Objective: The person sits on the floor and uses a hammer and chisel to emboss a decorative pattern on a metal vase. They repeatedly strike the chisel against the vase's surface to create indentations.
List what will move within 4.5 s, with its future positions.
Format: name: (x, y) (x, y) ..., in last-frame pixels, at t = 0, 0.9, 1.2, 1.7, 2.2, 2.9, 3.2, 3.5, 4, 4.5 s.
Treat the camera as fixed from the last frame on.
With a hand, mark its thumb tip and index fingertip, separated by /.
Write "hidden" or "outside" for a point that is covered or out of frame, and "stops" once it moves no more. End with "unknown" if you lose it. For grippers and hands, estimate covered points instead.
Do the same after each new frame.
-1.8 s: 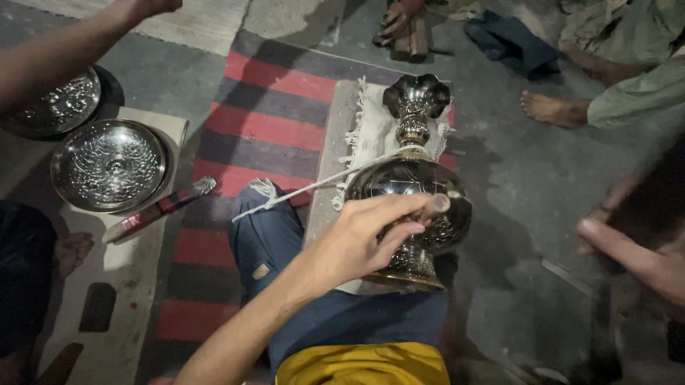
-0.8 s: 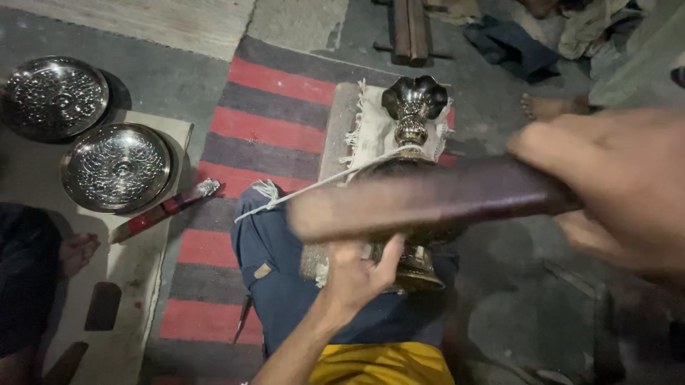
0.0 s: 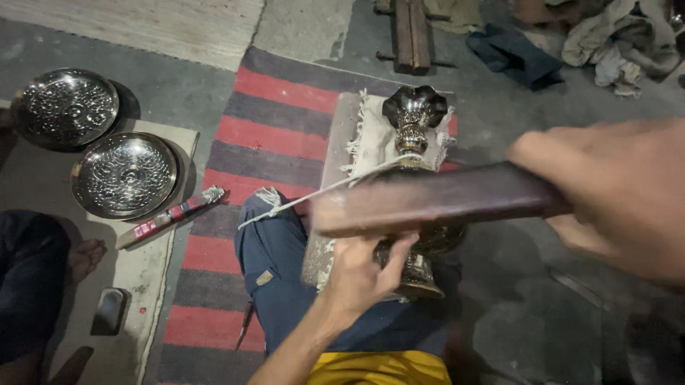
small wooden-handled chisel: hidden (473, 269) (464, 274) (431, 216) (439, 230) hidden hidden hidden hidden (472, 220)
dark flat wooden mallet: (447, 199) (619, 317) (522, 303) (632, 242) (529, 206) (472, 200) (467, 191) (444, 196) (512, 242) (561, 252)
left hand: (411, 239)/(408, 223) (422, 249)/(473, 255) (427, 256)/(468, 262) (421, 235)/(434, 203) (411, 239)/(430, 224) (403, 241)/(396, 223) (410, 240)/(411, 221) (412, 240)/(406, 224) (410, 250)/(432, 236) (422, 227)/(465, 219)
right hand: (539, 213)/(527, 179) (531, 271)/(559, 275) (528, 274)/(558, 276) (580, 242)/(589, 234) (578, 232)/(580, 196) (561, 206)/(555, 181) (562, 193)/(549, 163) (549, 222)/(521, 173) (565, 261)/(563, 211) (520, 259)/(530, 258)

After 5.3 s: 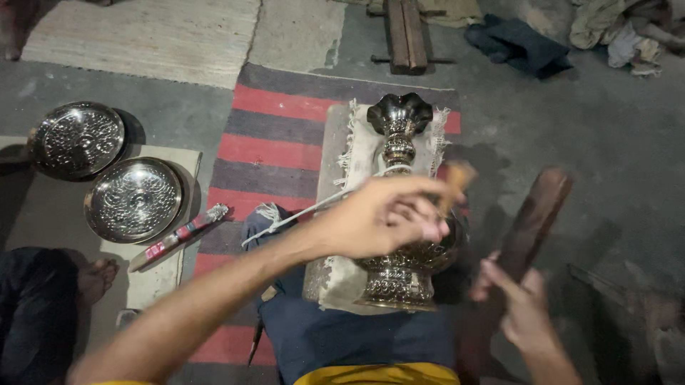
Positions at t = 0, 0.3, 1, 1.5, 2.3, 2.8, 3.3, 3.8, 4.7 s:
small wooden-handled chisel: (449, 194) (481, 253) (480, 290) (484, 281) (411, 204) (402, 217) (433, 224) (468, 231) (480, 255)
dark flat wooden mallet: (527, 235) (570, 276) (617, 355) (602, 329) (646, 250) (543, 126) (497, 188) (651, 211) (641, 297)
left hand: (429, 233)/(456, 194) (436, 262)/(482, 250) (439, 276)/(490, 288) (438, 266)/(493, 275) (409, 237)/(421, 193) (411, 244)/(406, 201) (422, 242)/(429, 216) (428, 242)/(467, 216) (439, 262)/(483, 248)
right hand: (490, 265)/(491, 260) (507, 301)/(513, 289) (524, 310)/(545, 320) (539, 308)/(560, 317) (608, 242)/(623, 236) (552, 161)/(542, 133) (559, 210)/(548, 176) (590, 255)/(608, 258) (583, 287)/(597, 284)

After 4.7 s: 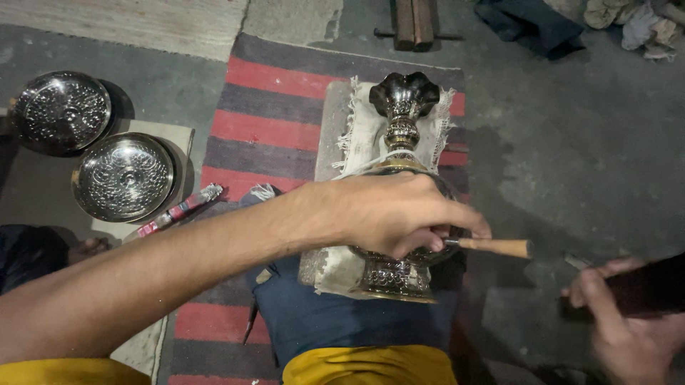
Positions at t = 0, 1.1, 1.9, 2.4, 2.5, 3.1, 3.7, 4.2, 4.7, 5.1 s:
small wooden-handled chisel: (479, 245) (500, 278) (457, 363) (494, 254) (494, 253) (491, 276) (495, 277) (490, 279) (556, 228) (496, 224)
dark flat wooden mallet: (637, 289) (578, 318) hidden hidden hidden hidden hidden hidden hidden hidden
left hand: (437, 251)/(483, 238) (460, 248)/(508, 262) (406, 380)/(409, 372) (377, 303)/(371, 291) (377, 302)/(371, 293) (379, 300)/(373, 294) (377, 300)/(375, 296) (399, 316)/(404, 310) (426, 316)/(427, 308) (417, 296)/(390, 289)
right hand: (579, 276)/(593, 274) (516, 289)/(535, 298) (423, 375)/(409, 351) (444, 249)/(455, 244) (441, 250)/(450, 244) (436, 248)/(439, 242) (433, 255)/(440, 251) (438, 258)/(440, 253) (515, 213)/(538, 217) (485, 218)/(491, 221)

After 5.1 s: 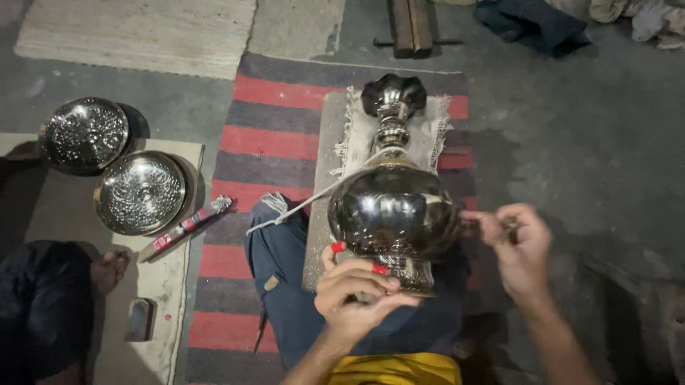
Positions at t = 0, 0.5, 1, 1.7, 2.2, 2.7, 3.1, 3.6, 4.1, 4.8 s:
small wooden-handled chisel: (503, 226) (496, 233) (468, 217) (412, 186) (429, 195) (417, 199) (376, 215) (376, 218) (395, 219) (401, 224)
dark flat wooden mallet: hidden hidden hidden (481, 345) (611, 200) (500, 142) (448, 155) (455, 161) (438, 154) (446, 148)
left hand: (420, 300)/(393, 293) (429, 312)/(405, 308) (426, 300)/(432, 288) (405, 217)/(414, 162) (412, 228)/(430, 186) (400, 231)/(414, 189) (401, 232)/(389, 212) (402, 234)/(390, 212) (407, 238)/(400, 213) (409, 242)/(401, 213)
right hand: (491, 220)/(497, 223) (477, 222)/(479, 227) (426, 321)/(408, 307) (471, 314)/(499, 285) (572, 203)/(582, 195) (564, 171)/(559, 140) (556, 163)/(533, 121) (566, 169)/(532, 126) (569, 172)/(535, 129) (557, 188)/(534, 142)

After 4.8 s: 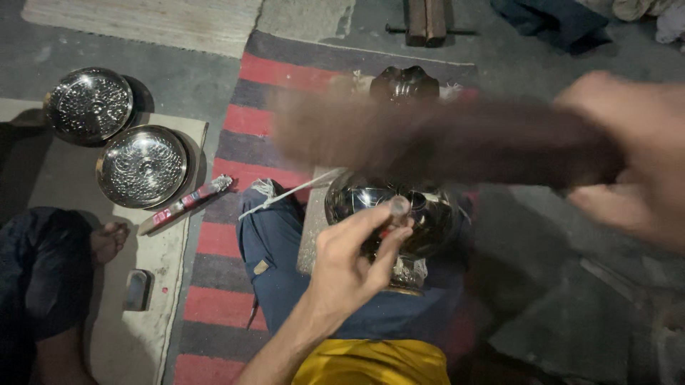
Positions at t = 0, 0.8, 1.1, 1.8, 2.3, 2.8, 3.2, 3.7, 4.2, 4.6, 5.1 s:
small wooden-handled chisel: (398, 213) (433, 185) (439, 193) (490, 232) (481, 242) (469, 231) (464, 239) (420, 170) (441, 178) (424, 182) (411, 192)
dark flat wooden mallet: (449, 139) (617, 129) (556, 99) (625, 223) (563, 248) (638, 242) (633, 246) (636, 223) (637, 89) (505, 71) (477, 134)
left hand: (405, 231)/(398, 202) (417, 219)/(429, 176) (424, 225)/(435, 188) (443, 233)/(486, 219) (439, 239)/(481, 229) (429, 236)/(467, 219) (430, 245)/(457, 226) (410, 210)/(419, 161) (411, 215)/(433, 171) (404, 222)/(420, 175) (411, 224)/(411, 186)
right hand: (560, 185)/(540, 138) (563, 206)/(581, 198) (560, 180)/(578, 174) (543, 245)/(562, 240) (542, 264)/(564, 256) (577, 261)/(589, 242) (583, 262)/(603, 249) (582, 214)/(598, 215) (555, 171)/(579, 139) (541, 159)/(541, 120) (557, 173)/(542, 131)

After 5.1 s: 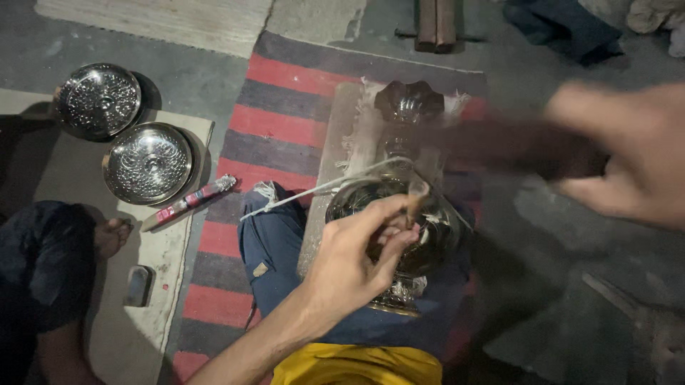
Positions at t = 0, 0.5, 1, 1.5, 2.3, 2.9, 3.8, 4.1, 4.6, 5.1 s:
small wooden-handled chisel: (413, 204) (432, 194) (440, 194) (453, 210) (404, 208) (402, 206) (450, 196) (481, 233) (493, 269) (477, 228)
dark flat wooden mallet: (482, 147) (507, 109) (547, 100) (560, 171) (542, 108) (505, 162) (622, 241) (640, 271) (628, 321) (594, 220)
left hand: (412, 236)/(413, 198) (415, 229)/(424, 187) (418, 230)/(431, 188) (424, 236)/(447, 200) (407, 238)/(403, 199) (405, 233)/(405, 195) (421, 233)/(455, 190) (432, 243)/(484, 221) (431, 242)/(496, 257) (432, 234)/(470, 216)
right hand: (561, 190)/(548, 147) (573, 177)/(570, 124) (556, 199)/(578, 157) (576, 215)/(603, 197) (587, 191)/(590, 133) (592, 200)/(579, 156) (564, 261)/(575, 235) (584, 261)/(587, 270) (545, 288)/(572, 295) (585, 266)/(608, 260)

